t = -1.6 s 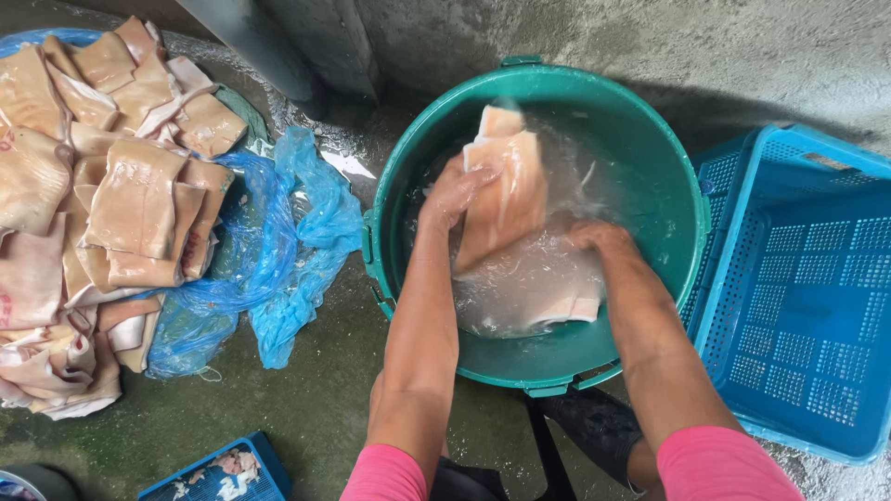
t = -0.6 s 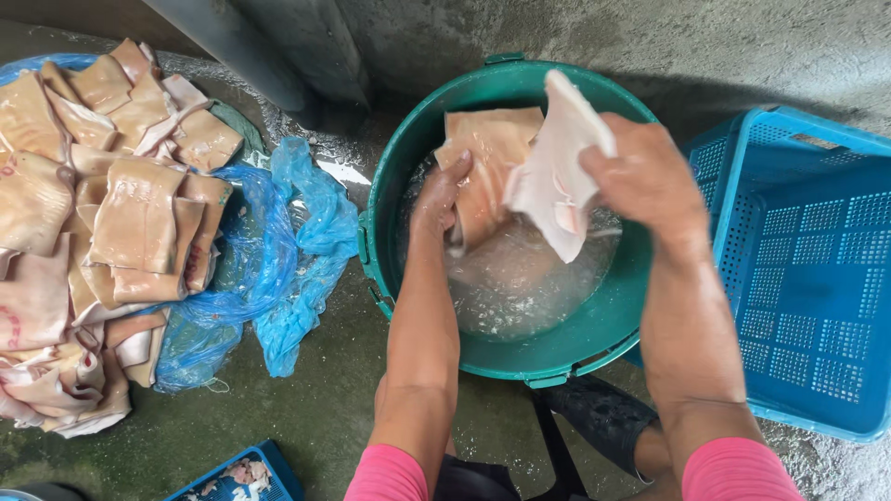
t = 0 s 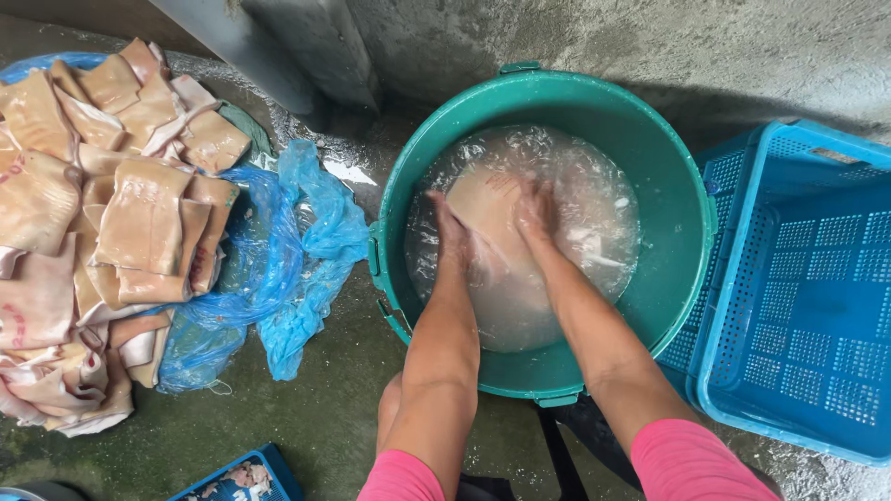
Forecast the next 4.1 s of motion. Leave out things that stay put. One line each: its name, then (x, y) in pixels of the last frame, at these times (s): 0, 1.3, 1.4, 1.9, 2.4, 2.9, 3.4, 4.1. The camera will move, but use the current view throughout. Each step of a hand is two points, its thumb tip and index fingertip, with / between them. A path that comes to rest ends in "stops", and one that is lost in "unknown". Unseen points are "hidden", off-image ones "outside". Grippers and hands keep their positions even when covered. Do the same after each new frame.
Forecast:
stack of pork skin pieces: (490, 216) (522, 184) (540, 156) (555, 153) (566, 148) (567, 159) (578, 149) (614, 136)
left hand: (429, 190)/(468, 183) (511, 199)/(499, 158) (520, 194)/(509, 146) (529, 196)/(515, 152) (544, 186)/(524, 136) (547, 194)/(529, 144) (553, 187)/(535, 136) (582, 184)/(554, 116)
right hand: (501, 191)/(519, 171) (548, 204)/(542, 180) (561, 196)/(560, 154) (565, 201)/(564, 174) (586, 191)/(578, 153) (598, 195)/(593, 160) (601, 191)/(597, 146) (634, 181)/(632, 144)

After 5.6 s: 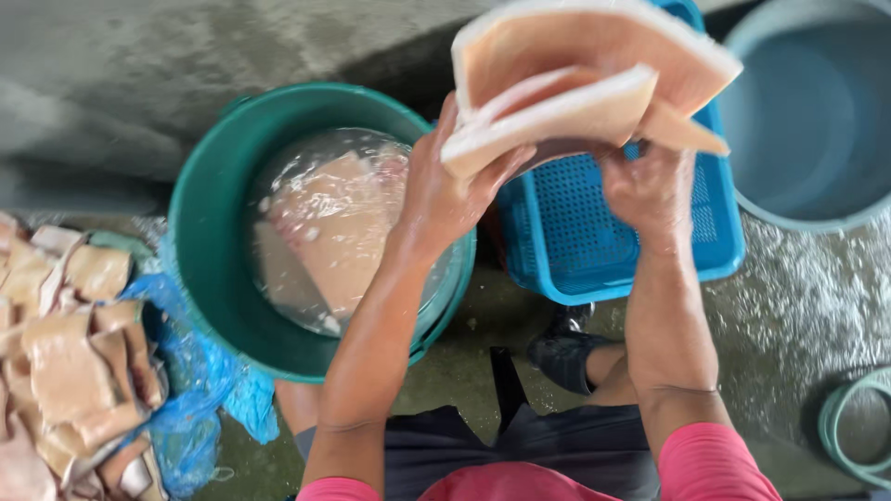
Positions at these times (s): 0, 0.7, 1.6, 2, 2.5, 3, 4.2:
stack of pork skin pieces: (578, 90) (563, 128) (541, 129) (531, 95) hidden hidden hidden
large pork skin sheet with red numbers: (341, 230) (341, 230) (341, 230) (341, 230) (323, 257) (335, 240) (359, 209)
left hand: (530, 153)/(494, 99) (554, 121)/(530, 117) (562, 141)/(537, 125) (570, 84)/(568, 55) (330, 190)/(320, 170) (310, 223)/(304, 210) (357, 228)/(353, 227)
right hand: (588, 141)/(606, 102) (582, 139)/(590, 113) (561, 153)/(567, 124) (571, 78)/(586, 36) (360, 176)/(372, 139) (360, 207)/(370, 180) (362, 208)/(368, 198)

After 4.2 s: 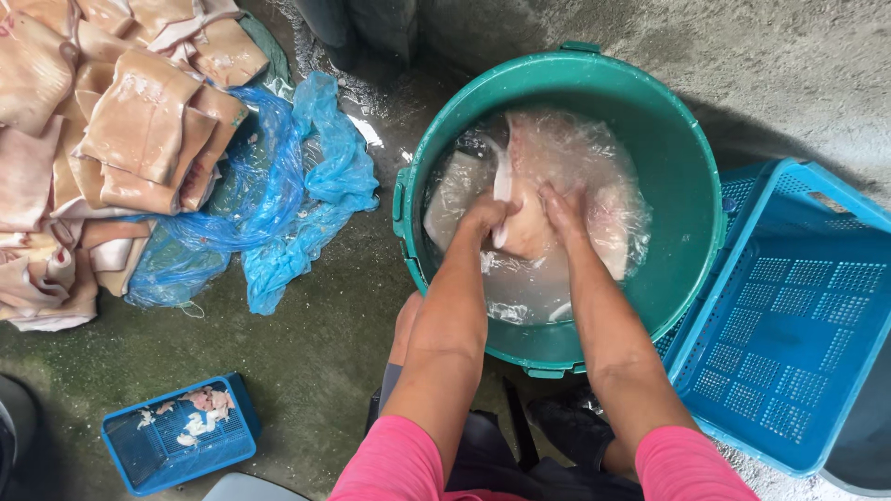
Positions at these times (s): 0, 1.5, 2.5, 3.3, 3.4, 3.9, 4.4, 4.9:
large pork skin sheet with red numbers: (543, 188) (527, 191) (560, 204) (527, 212) (512, 207) (531, 219) (636, 165) (553, 186)
left hand: (520, 200)/(501, 192) (498, 161)/(488, 149) (509, 174)/(509, 189) (501, 177)/(503, 188) (478, 174)/(476, 194) (522, 200)/(514, 199) (629, 167)/(621, 125) (538, 226)/(512, 199)
right hand: (537, 186)/(540, 181) (576, 255)/(579, 247) (595, 208)/(597, 185) (525, 188)/(523, 167) (520, 201)/(514, 180) (543, 203)/(545, 191) (682, 173)/(686, 128) (599, 164)/(598, 164)

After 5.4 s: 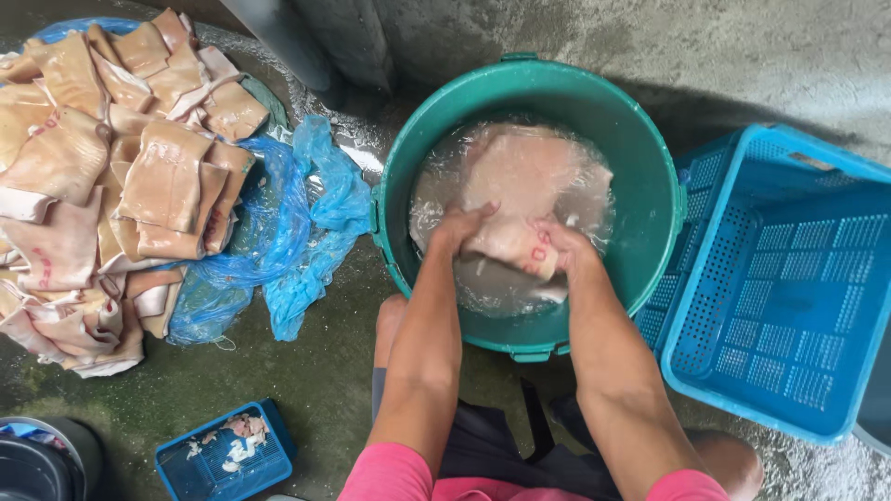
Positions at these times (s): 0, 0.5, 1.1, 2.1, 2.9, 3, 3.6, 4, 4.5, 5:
large pork skin sheet with red numbers: (518, 202) (582, 234) (806, 285) outside outside outside (743, 339) (722, 323) (688, 305) (735, 328)
left hand: (496, 207)/(458, 202) (529, 163)/(477, 115) (643, 223)/(687, 80) (792, 267)/(858, 241) (872, 316)/outside (848, 320)/(875, 329) (721, 303)/(728, 310) (738, 307)/(741, 313) (688, 326)/(714, 324) (744, 305)/(761, 288)
right hand: (529, 220)/(531, 224) (614, 235)/(661, 155) (732, 247)/(834, 170) (854, 353)/outside outside (847, 412)/outside (697, 358)/(720, 355) (696, 344)/(700, 347) (691, 334)/(704, 354) (754, 302)/(771, 300)

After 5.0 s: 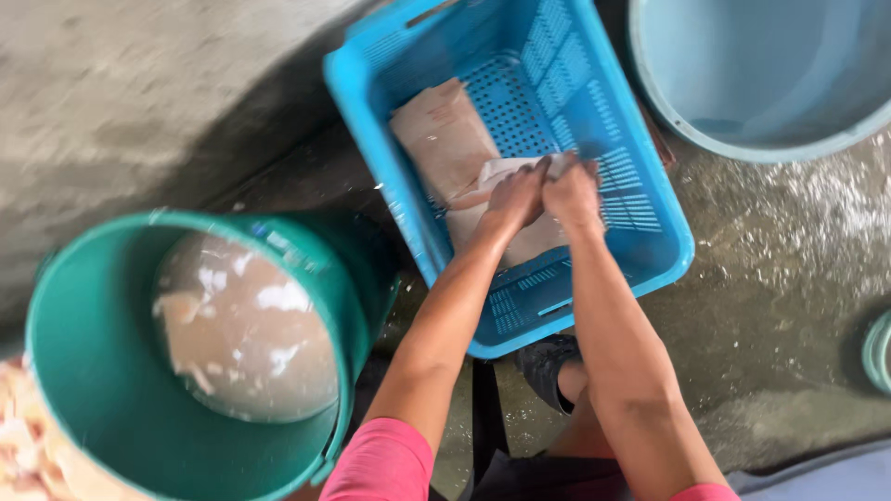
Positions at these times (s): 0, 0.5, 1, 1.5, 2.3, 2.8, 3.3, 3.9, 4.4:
bunch of pork skin pieces with red lettering: hidden hidden (304, 299) (262, 300) (275, 280) (295, 275) (256, 288) (319, 281) (280, 292)
left hand: (544, 187)/(550, 154) (255, 260)/(214, 221) (251, 298)/(236, 288) (197, 320)/(237, 287) (232, 313)/(242, 312) (254, 315)/(265, 302) (241, 339)/(265, 302) (270, 296)/(283, 294) (274, 312)/(302, 308)
right hand: (551, 176)/(572, 153) (262, 242)/(261, 194) (298, 261)/(294, 234) (255, 262)/(268, 256) (339, 270)/(344, 261) (357, 273)/(357, 248) (253, 331)/(265, 316) (344, 263)/(345, 239) (263, 267)/(254, 245)

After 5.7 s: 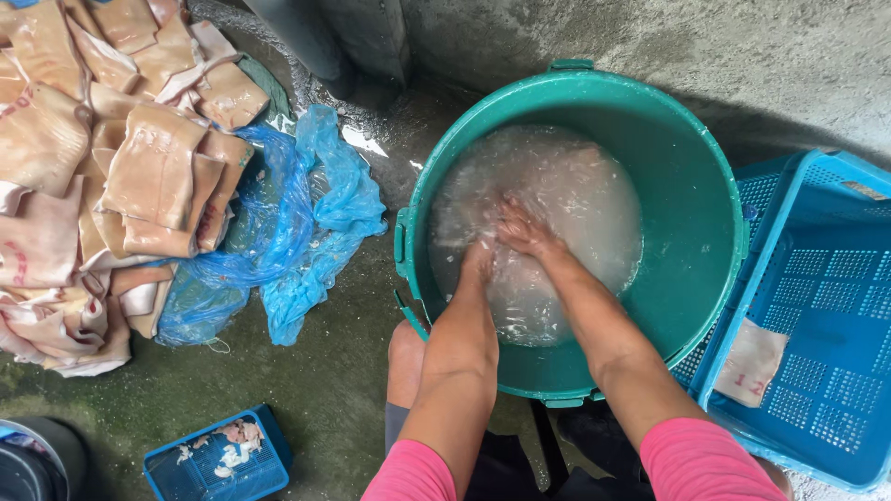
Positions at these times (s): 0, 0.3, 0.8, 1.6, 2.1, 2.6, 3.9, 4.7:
bunch of pork skin pieces with red lettering: (512, 230) (511, 229) (521, 236) (547, 180) (591, 178) (635, 175) (760, 264) (791, 265)
left hand: (496, 216)/(501, 225) (489, 199)/(513, 206) (496, 212)/(485, 217) (530, 191)/(526, 180) (569, 199)/(562, 168) (604, 204)/(596, 162) (757, 269)/(746, 254) (796, 270)/(814, 224)
right hand: (499, 225)/(494, 200) (529, 208)/(529, 199) (542, 224)/(533, 225) (571, 222)/(573, 180) (597, 218)/(613, 190) (632, 215)/(653, 188) (773, 282)/(790, 276) (812, 272)/(832, 257)

